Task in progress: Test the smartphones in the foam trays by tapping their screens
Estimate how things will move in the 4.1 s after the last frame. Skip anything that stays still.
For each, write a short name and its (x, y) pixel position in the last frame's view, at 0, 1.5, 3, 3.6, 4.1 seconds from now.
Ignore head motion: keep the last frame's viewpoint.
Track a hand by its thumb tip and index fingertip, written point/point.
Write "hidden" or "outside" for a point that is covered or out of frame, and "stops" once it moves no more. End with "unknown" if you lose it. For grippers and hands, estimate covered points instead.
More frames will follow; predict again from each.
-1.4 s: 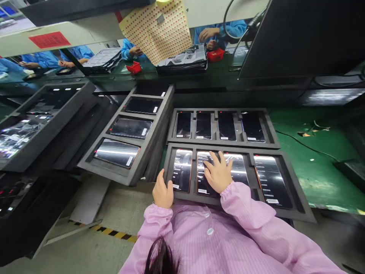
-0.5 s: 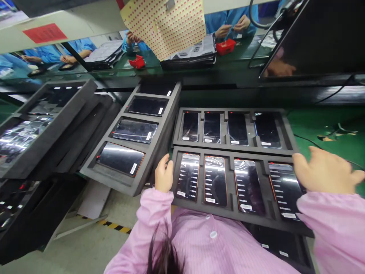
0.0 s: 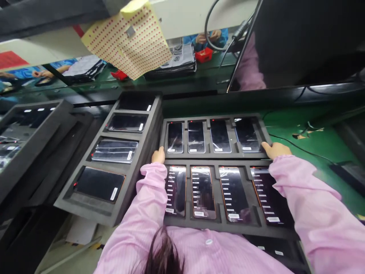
dark foam tray with four blue-edged smartphones: (213, 137) (235, 205) (239, 210) stops
left hand: (161, 147)/(163, 153) (183, 191)/(173, 180) (216, 188)/(202, 170) (168, 220)/(166, 207) (162, 239)/(166, 228)
right hand: (263, 143)/(270, 151) (274, 196)/(287, 199) (226, 193)/(250, 192) (243, 242)/(247, 221) (244, 213)/(248, 195)

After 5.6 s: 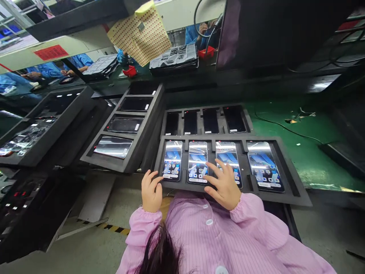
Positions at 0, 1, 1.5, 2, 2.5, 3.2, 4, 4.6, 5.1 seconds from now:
left hand: (157, 183)/(163, 179) (155, 181)/(155, 171) (158, 173)/(159, 164) (161, 176)/(165, 171) (159, 178)/(163, 171) (176, 182)/(180, 176) (199, 182)/(205, 175) (183, 181)/(188, 176) (174, 175)/(178, 173)
right hand: (205, 186)/(204, 179) (212, 186)/(208, 178) (270, 184)/(259, 179) (292, 187)/(277, 179) (279, 191)/(259, 181) (233, 191)/(223, 187) (261, 184)/(251, 180) (299, 184)/(285, 180) (300, 184)/(286, 178)

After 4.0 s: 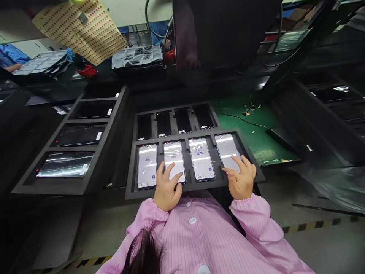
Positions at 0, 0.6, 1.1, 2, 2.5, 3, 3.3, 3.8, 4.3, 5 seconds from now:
left hand: (177, 184)/(182, 175) (160, 187)/(165, 181) (150, 183)/(154, 180) (153, 182)/(157, 176) (156, 180)/(159, 174) (139, 173)/(133, 166) stops
right hand: (229, 172)/(222, 171) (255, 166)/(246, 165) (256, 166)/(247, 163) (257, 176)/(243, 168) (246, 177)/(232, 173) (237, 175)/(228, 168) (243, 167)/(239, 165) (245, 169)/(238, 164) (231, 171)/(225, 163) (240, 170)/(235, 165)

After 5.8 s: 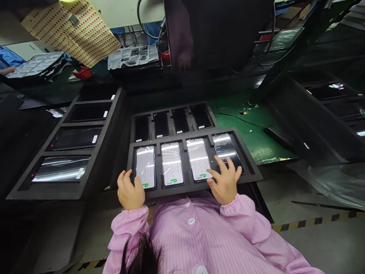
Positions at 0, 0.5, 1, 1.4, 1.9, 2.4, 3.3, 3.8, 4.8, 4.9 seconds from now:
right hand: (206, 177)/(206, 172) (207, 175)/(207, 172) (195, 179)/(196, 170) (195, 182)/(196, 176) (196, 185)/(195, 175) (234, 174)/(228, 168) (203, 175)/(203, 163) (202, 161)/(200, 152) (209, 151)/(214, 145) (212, 150)/(216, 145)

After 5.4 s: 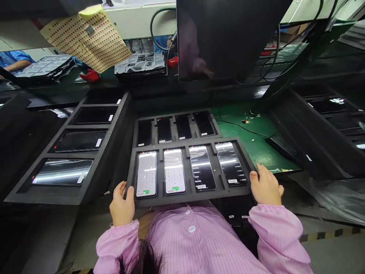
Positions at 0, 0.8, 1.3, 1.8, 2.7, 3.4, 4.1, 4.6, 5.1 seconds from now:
left hand: (131, 187)/(125, 181) (125, 190)/(130, 187) (125, 190)/(130, 187) (124, 190)/(130, 187) (124, 190)/(130, 187) (125, 191)/(132, 187) stops
right hand: (253, 168)/(256, 163) (168, 200)/(168, 190) (170, 196)/(170, 188) (175, 187)/(175, 186) (180, 187)/(177, 190) (143, 203)/(143, 192) (139, 203)/(140, 192) (143, 194)/(146, 188) (145, 195)/(153, 196)

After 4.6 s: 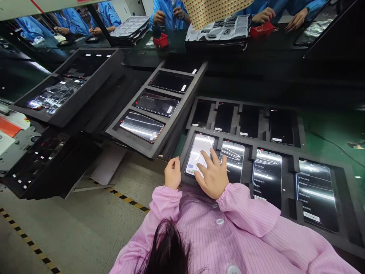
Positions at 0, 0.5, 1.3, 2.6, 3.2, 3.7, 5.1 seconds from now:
left hand: (177, 159)/(180, 159) (177, 160)/(180, 159) (177, 159)/(179, 159) (177, 159)/(179, 159) (178, 159)/(179, 158) (183, 169)/(182, 149) (178, 167)/(182, 149)
right hand: (195, 171)/(195, 167) (198, 173)/(201, 177) (188, 177)/(189, 168) (243, 189)/(244, 193) (225, 168)/(227, 165) (210, 176)/(208, 166) (205, 164)/(206, 156)

